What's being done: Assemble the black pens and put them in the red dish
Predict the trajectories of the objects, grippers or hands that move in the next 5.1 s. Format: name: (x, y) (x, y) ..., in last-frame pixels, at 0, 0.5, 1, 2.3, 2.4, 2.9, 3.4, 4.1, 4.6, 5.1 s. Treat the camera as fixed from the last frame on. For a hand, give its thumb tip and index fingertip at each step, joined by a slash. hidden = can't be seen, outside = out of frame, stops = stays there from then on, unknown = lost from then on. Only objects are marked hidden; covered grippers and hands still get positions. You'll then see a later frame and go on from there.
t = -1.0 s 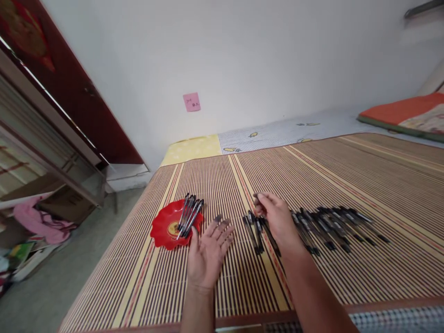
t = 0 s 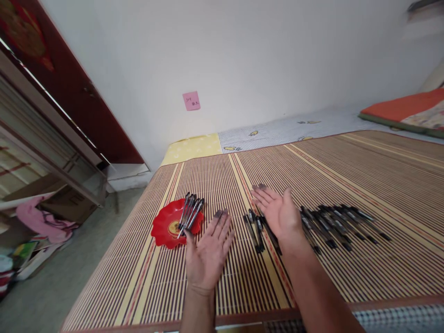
black pen barrel: (251, 234) (251, 234) (253, 234) (223, 234) (221, 235) (217, 239) (218, 238) stops
thin ink refill: hidden hidden hidden hidden hidden hidden (243, 226) (227, 209) (224, 213) (230, 214)
left hand: (186, 228)/(217, 213) (190, 227)/(216, 213) (187, 224)/(212, 213) (225, 229)/(226, 229) (223, 229)/(224, 230) (218, 228)/(220, 230) (220, 228)/(221, 229) (230, 231)/(230, 230) (230, 233)/(226, 232) (231, 235)/(227, 234)
right hand: (291, 187)/(260, 182) (292, 184)/(255, 183) (250, 223)/(253, 227) (230, 231)/(229, 232) (239, 220)/(238, 221) (255, 228)/(256, 230) (251, 230)/(250, 229) (228, 213)/(230, 215) (226, 215)/(228, 217) (240, 197)/(234, 194)

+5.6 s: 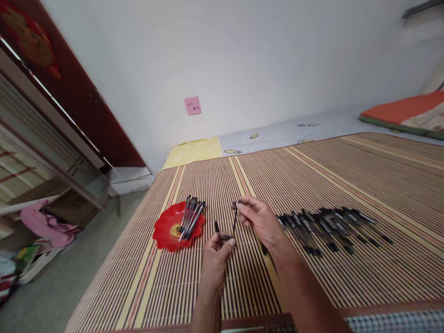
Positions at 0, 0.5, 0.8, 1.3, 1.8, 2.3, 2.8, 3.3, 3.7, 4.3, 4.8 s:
black pen barrel: (219, 238) (223, 239) (223, 239) (227, 242) (231, 244) (232, 244) (231, 243) (229, 244) stops
thin ink refill: (234, 220) (237, 220) (238, 219) (247, 213) (251, 203) stops
left hand: (236, 239)/(230, 238) (236, 240)/(234, 240) (237, 240)/(234, 240) (226, 232)/(239, 236) (231, 233)/(244, 239) (232, 235)/(244, 241) (233, 235)/(243, 240) (232, 235)/(241, 239) (232, 236)/(240, 236) (230, 236)/(237, 234) (231, 237)/(237, 233)
right hand: (236, 205)/(235, 205) (238, 205)/(234, 206) (239, 205)/(238, 205) (248, 197)/(251, 198) (260, 189)/(263, 191) (259, 190)/(262, 192) (255, 192)/(257, 192) stops

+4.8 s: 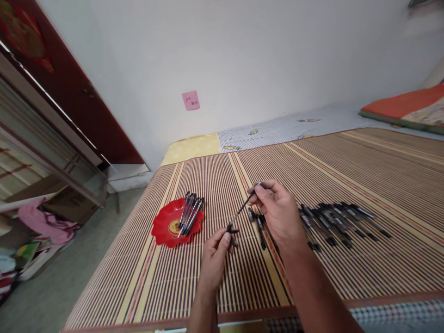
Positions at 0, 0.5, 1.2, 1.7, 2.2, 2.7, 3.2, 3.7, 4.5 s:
black pen barrel: (225, 239) (225, 239) (225, 240) (223, 240) (224, 240) (225, 242) (219, 247) (219, 245) (222, 245)
thin ink refill: (247, 200) (247, 200) (248, 201) (247, 201) (247, 200) (235, 212) (221, 222) (222, 218) (225, 220)
left hand: (230, 233)/(236, 229) (230, 232)/(236, 229) (229, 234)/(236, 231) (228, 234)/(234, 229) (230, 234)/(236, 231) (229, 233)/(235, 229) (221, 232)/(224, 232) (222, 229)/(224, 228) (225, 229)/(229, 229)
right hand: (255, 186)/(257, 186) (256, 185)/(258, 186) (256, 185)/(256, 185) (255, 186)/(255, 185) (255, 186)/(256, 185) (239, 199)/(238, 197) (221, 220)/(220, 220) (223, 216)/(214, 213) (225, 219)/(227, 217)

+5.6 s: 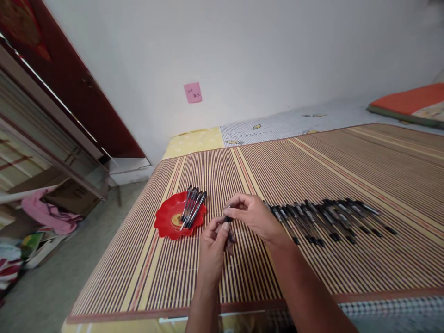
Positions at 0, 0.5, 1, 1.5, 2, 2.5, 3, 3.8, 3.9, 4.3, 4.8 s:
black pen barrel: (226, 238) (225, 234) (223, 232) (217, 230) (219, 231) (221, 231) (228, 230) (225, 230) (225, 231) (226, 230) (229, 219)
clear and black pen cap: hidden hidden hidden (254, 209) (249, 208) (238, 203) (240, 193) (230, 208) (230, 209) (230, 211) (233, 202)
left hand: (229, 222)/(230, 220) (226, 222)/(229, 221) (229, 225)/(223, 225) (219, 214)/(219, 218) (221, 215)/(222, 218) (222, 217)/(224, 219) (233, 219)/(236, 222) (221, 215)/(229, 222) (221, 216)/(227, 221) (228, 220)/(230, 222) (230, 225)/(233, 223)
right hand: (223, 212)/(227, 208) (226, 209)/(223, 208) (236, 201)/(230, 197) (260, 202)/(254, 202) (252, 201)/(244, 200) (236, 206)/(236, 205) (241, 192)/(241, 186) (230, 208)/(229, 202) (229, 209)/(229, 202) (229, 208)/(230, 204) (232, 200)/(233, 199)

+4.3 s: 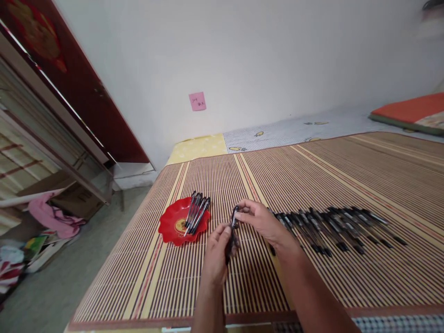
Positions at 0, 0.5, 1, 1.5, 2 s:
black pen barrel: (230, 236) (233, 225) (224, 225) (210, 214) (192, 212)
clear and black pen cap: (235, 216) (238, 208) (228, 205) (212, 199) (194, 198)
left hand: (233, 226)/(235, 228) (235, 231)/(237, 229) (226, 233)/(229, 227) (213, 225)/(211, 222) (190, 218)/(191, 212)

